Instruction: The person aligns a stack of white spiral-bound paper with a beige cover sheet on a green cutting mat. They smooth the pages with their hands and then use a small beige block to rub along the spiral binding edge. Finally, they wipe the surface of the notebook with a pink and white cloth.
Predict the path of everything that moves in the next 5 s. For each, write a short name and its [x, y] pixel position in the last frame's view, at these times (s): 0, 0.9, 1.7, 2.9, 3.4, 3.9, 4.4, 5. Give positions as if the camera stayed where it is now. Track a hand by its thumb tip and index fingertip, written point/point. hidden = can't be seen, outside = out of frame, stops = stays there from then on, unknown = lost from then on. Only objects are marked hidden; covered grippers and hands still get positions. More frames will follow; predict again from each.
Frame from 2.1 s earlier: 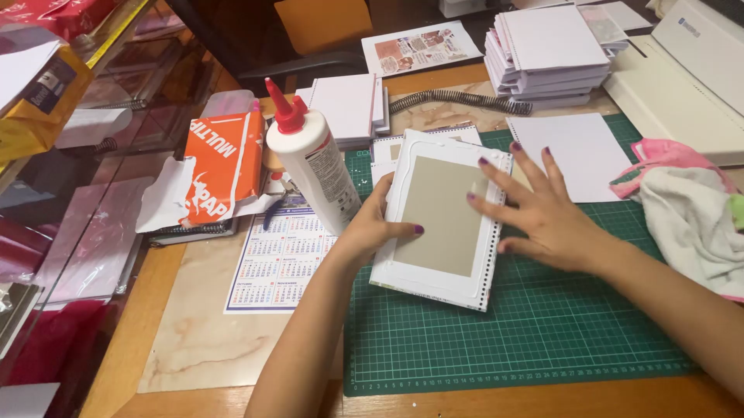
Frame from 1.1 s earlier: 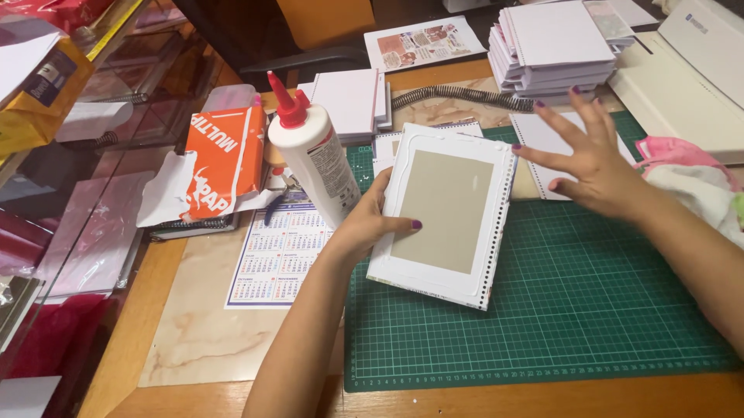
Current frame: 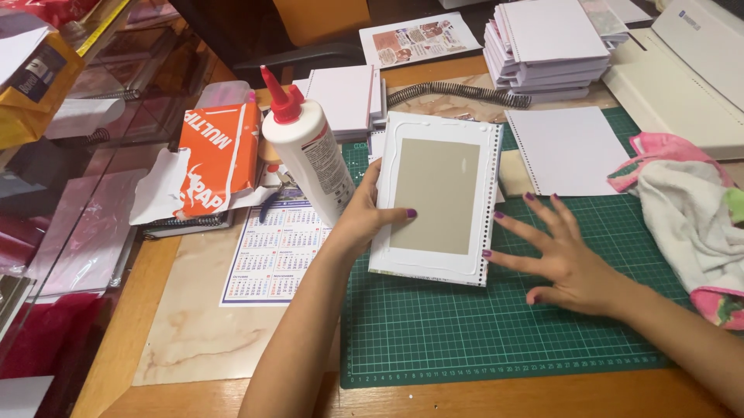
white cover board with beige center: [436, 197] [443, 206] [441, 194] [427, 176] stops
left hand: [413, 214]/[397, 159] [418, 220]/[406, 164] [418, 212]/[400, 157] [422, 197]/[383, 171] [423, 198]/[385, 171] [422, 197]/[382, 171] [427, 198]/[392, 169] [413, 200]/[388, 165]
right hand: [528, 301]/[488, 259] [565, 135]/[505, 135] [532, 232]/[492, 217] [498, 263]/[481, 216] [447, 304]/[433, 248] [446, 308]/[428, 250] [481, 273]/[468, 221] [536, 261]/[502, 221]

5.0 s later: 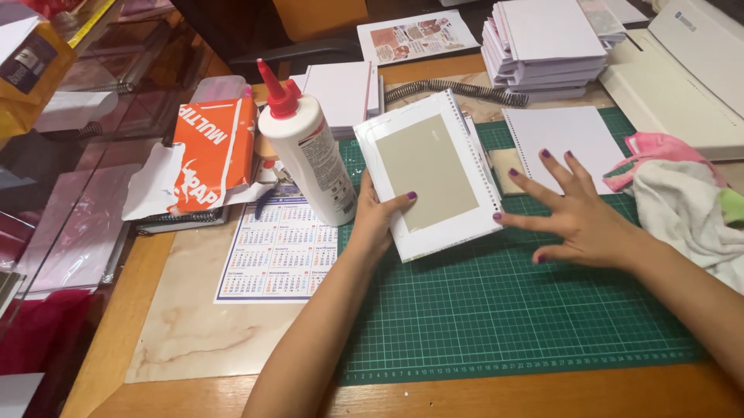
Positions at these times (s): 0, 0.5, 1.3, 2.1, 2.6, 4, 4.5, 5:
white cover board with beige center: [428, 174] [432, 179] [437, 185] [441, 189] [440, 183] [439, 182] [440, 181] [446, 185]
left hand: [412, 198]/[387, 162] [416, 202]/[392, 164] [417, 206]/[397, 165] [423, 210]/[402, 168] [427, 203]/[405, 165] [429, 202]/[405, 166] [428, 201]/[405, 162] [432, 204]/[411, 163]
right hand: [535, 260]/[501, 220] [522, 242]/[490, 203] [500, 208]/[476, 164] [489, 153]/[475, 113] [472, 151]/[464, 101] [443, 169]/[421, 128] [459, 157]/[446, 104] [420, 170]/[404, 118]

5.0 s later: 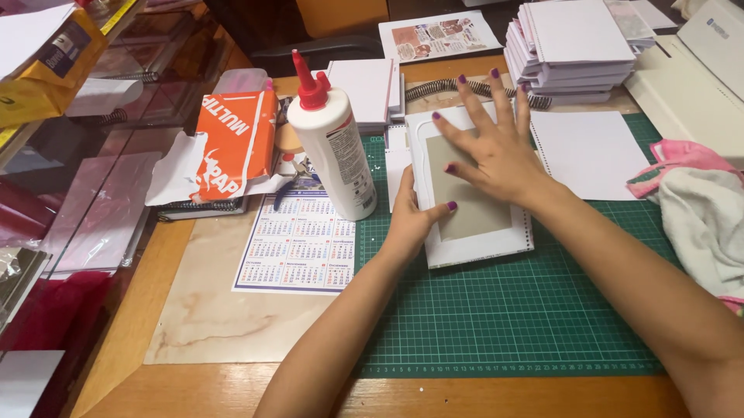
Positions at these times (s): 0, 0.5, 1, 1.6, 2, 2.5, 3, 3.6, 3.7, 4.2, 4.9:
white cover board with beige center: [468, 185] [470, 185] [472, 189] [468, 191] [468, 190] [488, 214] [512, 165] [488, 179] stops
left hand: [454, 203]/[433, 161] [456, 204]/[435, 160] [459, 210]/[428, 158] [455, 208]/[424, 158] [454, 206]/[420, 154] [462, 227]/[456, 167] [418, 173]/[450, 173] [454, 202]/[418, 161] [454, 202]/[419, 162] [453, 200]/[421, 165] [453, 201]/[419, 158]
right hand: [445, 168]/[431, 116] [450, 179]/[430, 135] [426, 189]/[422, 143] [465, 174]/[470, 132] [467, 208]/[453, 173] [500, 190]/[499, 89] [547, 144]/[601, 70] [509, 169]/[515, 127] [514, 154]/[520, 120] [518, 163]/[515, 122] [492, 175]/[491, 130]

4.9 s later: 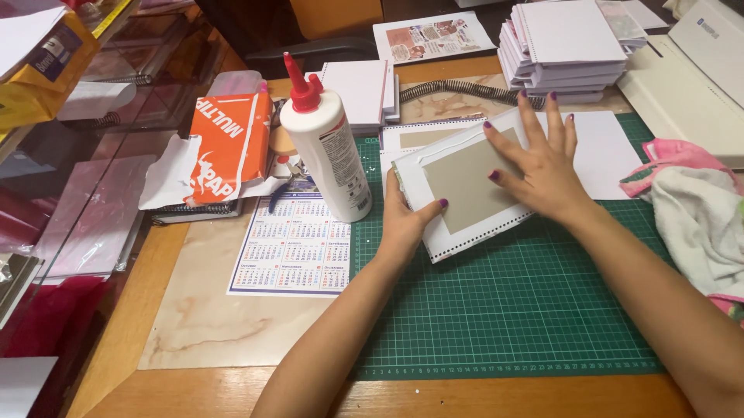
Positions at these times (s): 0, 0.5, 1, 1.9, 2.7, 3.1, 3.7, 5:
white cover board with beige center: [478, 181] [477, 182] [475, 181] [473, 183] [468, 151] [476, 134] [504, 251] [483, 272]
pink and white cloth: [695, 221] [695, 221] [695, 221] [695, 221] [695, 221] [695, 221] [695, 221] outside
left hand: [447, 201]/[412, 158] [446, 200]/[412, 157] [441, 198]/[408, 157] [443, 199]/[408, 156] [436, 189]/[394, 164] [452, 189]/[400, 159] [422, 167]/[412, 137] [538, 221]/[510, 236]
right hand: [486, 174]/[484, 130] [437, 204]/[426, 154] [472, 216]/[433, 181] [464, 222]/[456, 168] [578, 146]/[611, 117] [504, 151]/[528, 120] [495, 231]/[445, 193] [666, 214]/[661, 163]

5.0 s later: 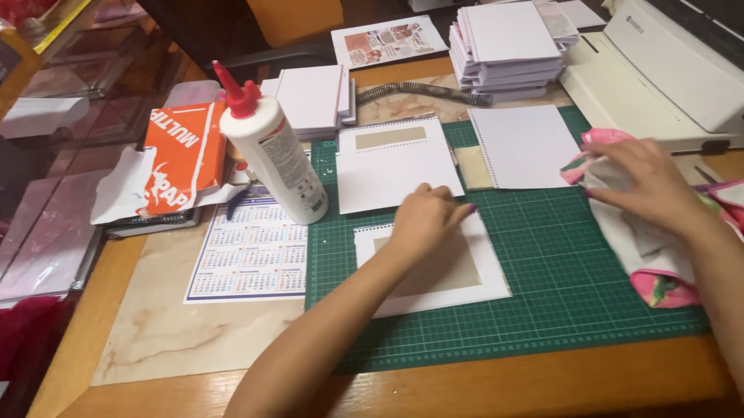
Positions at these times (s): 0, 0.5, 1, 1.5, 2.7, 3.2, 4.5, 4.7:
white hole-punched paper sheet: [396, 174] [396, 174] [396, 174] [396, 174] [404, 168] [465, 165] [445, 261] [447, 262]
pink and white cloth: [645, 226] [653, 231] [646, 240] [672, 235] [620, 197] stops
left hand: [474, 209]/[453, 225] [555, 212]/[557, 192] [561, 191]/[554, 183] [580, 187]/[585, 187] [378, 199]/[390, 186] [328, 209]/[344, 199] [370, 278]/[370, 237] [370, 280]/[370, 239]
right hand: [591, 195]/[583, 149] [601, 240]/[592, 179] [592, 189]/[565, 207] [608, 198]/[606, 193] [468, 145]/[471, 164] [520, 183]/[543, 125] [495, 250]/[508, 199] [496, 253]/[509, 200]

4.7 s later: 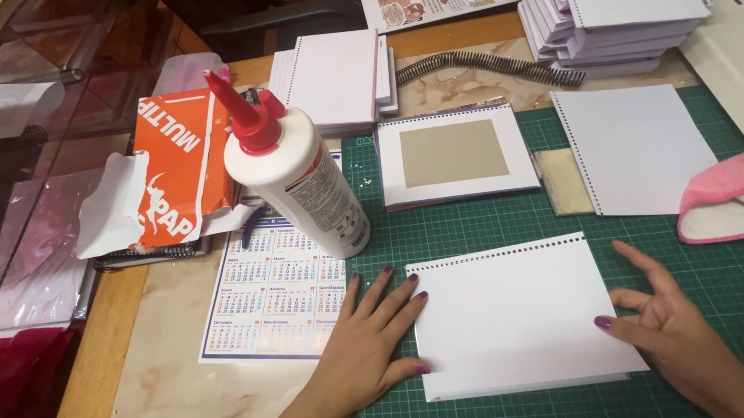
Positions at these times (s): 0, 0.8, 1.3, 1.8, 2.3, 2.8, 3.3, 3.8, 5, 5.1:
white cover board with beige center: [520, 325] [520, 325] hidden hidden hidden hidden hidden hidden [518, 257] [517, 253]
white hole-punched paper sheet: [520, 315] [518, 317] [512, 324] [507, 327] [508, 327] [512, 324] [512, 324] [512, 324] [517, 253] [516, 248]
left hand: [431, 366]/[425, 298] [430, 360]/[425, 299] [428, 364]/[423, 303] [432, 358]/[427, 297] [432, 356]/[428, 298] [432, 349]/[431, 291] [415, 316]/[392, 261] [395, 284]/[372, 250] [419, 225]/[428, 217] [417, 225]/[428, 216]
right hand: [600, 321]/[614, 240] [601, 325]/[612, 242] [604, 310]/[593, 277] [581, 300]/[567, 271] [578, 303]/[565, 270] [594, 296]/[584, 253] [595, 311]/[593, 259] [596, 310]/[600, 261] [596, 184]/[601, 197] [605, 182]/[601, 198]

